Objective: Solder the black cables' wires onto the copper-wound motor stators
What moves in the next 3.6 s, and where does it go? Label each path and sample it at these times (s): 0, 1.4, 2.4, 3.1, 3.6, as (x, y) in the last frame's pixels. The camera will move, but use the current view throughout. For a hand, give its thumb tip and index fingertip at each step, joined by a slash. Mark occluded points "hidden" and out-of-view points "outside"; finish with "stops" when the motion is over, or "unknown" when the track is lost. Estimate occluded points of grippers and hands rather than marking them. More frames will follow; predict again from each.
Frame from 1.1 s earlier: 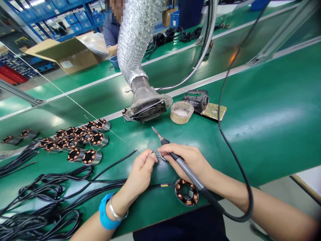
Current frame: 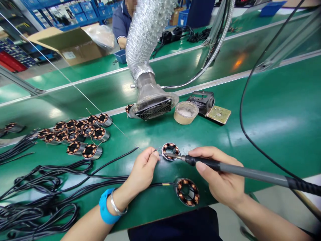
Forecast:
soldering iron: (231, 169) (231, 193) (229, 143) (182, 157) (186, 156)
pair of bundled black cables: (43, 214) (44, 213) (46, 212) (34, 215) (57, 198)
thin solder wire: (70, 83) (72, 84) (71, 83) (58, 69) (65, 88)
right hand: (197, 159)/(191, 156) (201, 180)/(191, 169) (208, 134)/(207, 124) (172, 154)/(165, 152) (173, 152)/(168, 151)

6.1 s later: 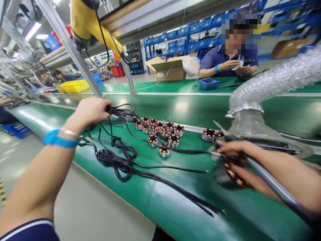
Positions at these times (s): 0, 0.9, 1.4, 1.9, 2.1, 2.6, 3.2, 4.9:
soldering iron: (256, 166) (209, 141) (193, 133) outside outside (295, 233) outside (303, 240)
copper-wound stator: (219, 151) (198, 107) (205, 105) stops
copper-wound stator: (230, 175) (194, 109) (199, 106) stops
copper-wound stator: hidden hidden hidden (168, 148) (228, 197) (271, 213) (263, 230) (275, 221)
copper-wound stator: hidden hidden hidden (157, 137) (217, 172) (239, 182) stops
pair of bundled black cables: (110, 112) (157, 101) (159, 102) stops
thin solder wire: (148, 86) (131, 97) (150, 101) (182, 109) (230, 130) (227, 104) (219, 127) (199, 105)
left hand: (108, 113)/(110, 107) (136, 110)/(135, 113) unknown
right hand: (228, 162)/(219, 150) (187, 93)/(188, 91) (191, 128)/(185, 122) (296, 199)/(297, 195) (288, 211)/(295, 207) (262, 219)/(276, 203) outside/(275, 222) (273, 232)/(275, 209)

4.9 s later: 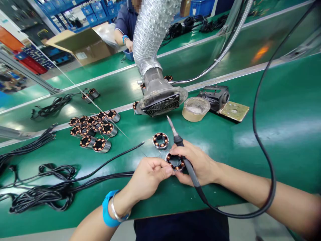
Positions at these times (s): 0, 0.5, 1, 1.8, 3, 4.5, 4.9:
soldering iron: (188, 164) (192, 165) (197, 166) (184, 171) (180, 175) (186, 163) (240, 167)
bundled black cable: (43, 199) (33, 207) outside (20, 212) (10, 216) (25, 207) (32, 204)
thin solder wire: (80, 90) (121, 110) (116, 118) (59, 53) (70, 67) (73, 72) (76, 70)
left hand: (176, 168)/(171, 177) (132, 151)/(130, 150) (140, 174)/(137, 178) (159, 164)/(160, 167) (154, 154)/(157, 162) (163, 148)/(158, 157) (161, 143)/(158, 151)

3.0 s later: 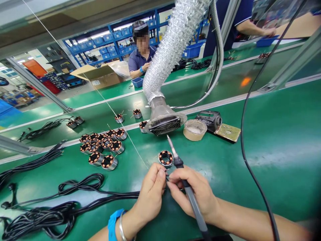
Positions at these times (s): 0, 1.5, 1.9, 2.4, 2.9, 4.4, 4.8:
soldering iron: (188, 189) (192, 178) (236, 178) (233, 170) (231, 171) (229, 189) (224, 186)
bundled black cable: (45, 218) (63, 206) (69, 203) (81, 191) (81, 190) (81, 191) (80, 193)
thin solder wire: (103, 98) (103, 100) (105, 99) (110, 104) stops
left hand: (162, 169)/(165, 179) (170, 165)/(166, 174) (167, 160)/(164, 168) (167, 161)/(167, 169) stops
right hand: (174, 182)/(172, 181) (182, 173)/(174, 169) (206, 169)/(197, 160) (205, 165)/(200, 162) (203, 166)/(199, 162) (205, 179)/(197, 170) (206, 179)/(200, 164)

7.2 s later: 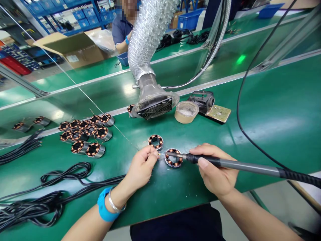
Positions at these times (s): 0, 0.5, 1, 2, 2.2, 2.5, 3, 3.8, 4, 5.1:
soldering iron: (226, 163) (223, 181) (221, 194) (195, 174) (198, 174) (187, 170) (185, 167) (188, 178) (189, 180) (189, 174)
bundled black cable: (33, 212) (34, 210) (34, 209) (30, 211) (27, 214) (31, 213) (38, 209) (28, 215) (29, 213) (38, 212)
left hand: (158, 151)/(156, 160) (157, 152)/(155, 161) (158, 152)/(156, 160) (158, 153)/(158, 163) (157, 152)/(158, 163) (158, 153)/(159, 162) (159, 155)/(158, 166) (160, 156)/(157, 168) (164, 159)/(159, 169) (164, 154)/(160, 167)
right hand: (200, 158)/(193, 152) (194, 172)/(186, 164) (197, 181)/(186, 174) (177, 162)/(172, 159) (180, 160)/(175, 156) (172, 158)/(164, 154) (172, 157)/(166, 152) (170, 166)/(164, 163) (172, 164)/(167, 164) (175, 158)/(168, 154)

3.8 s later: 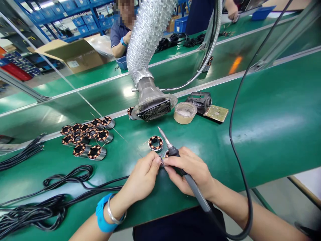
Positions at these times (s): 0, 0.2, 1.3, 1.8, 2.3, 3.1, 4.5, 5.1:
soldering iron: (188, 177) (189, 179) (189, 173) (227, 187) (235, 180) (236, 197) (237, 195) (239, 156)
bundled black cable: (35, 216) (36, 213) (44, 212) (38, 216) (40, 214) (42, 213) (43, 213) (40, 214)
thin solder wire: (73, 88) (73, 88) (76, 94) (74, 94) (75, 93) (78, 94) (80, 96) (73, 90)
right hand: (171, 166)/(165, 163) (173, 164)/(167, 164) (175, 158)/(168, 154) (200, 173)/(192, 158) (203, 171)/(196, 164) (207, 183)/(197, 173) (209, 182)/(203, 171) (211, 143)/(210, 133)

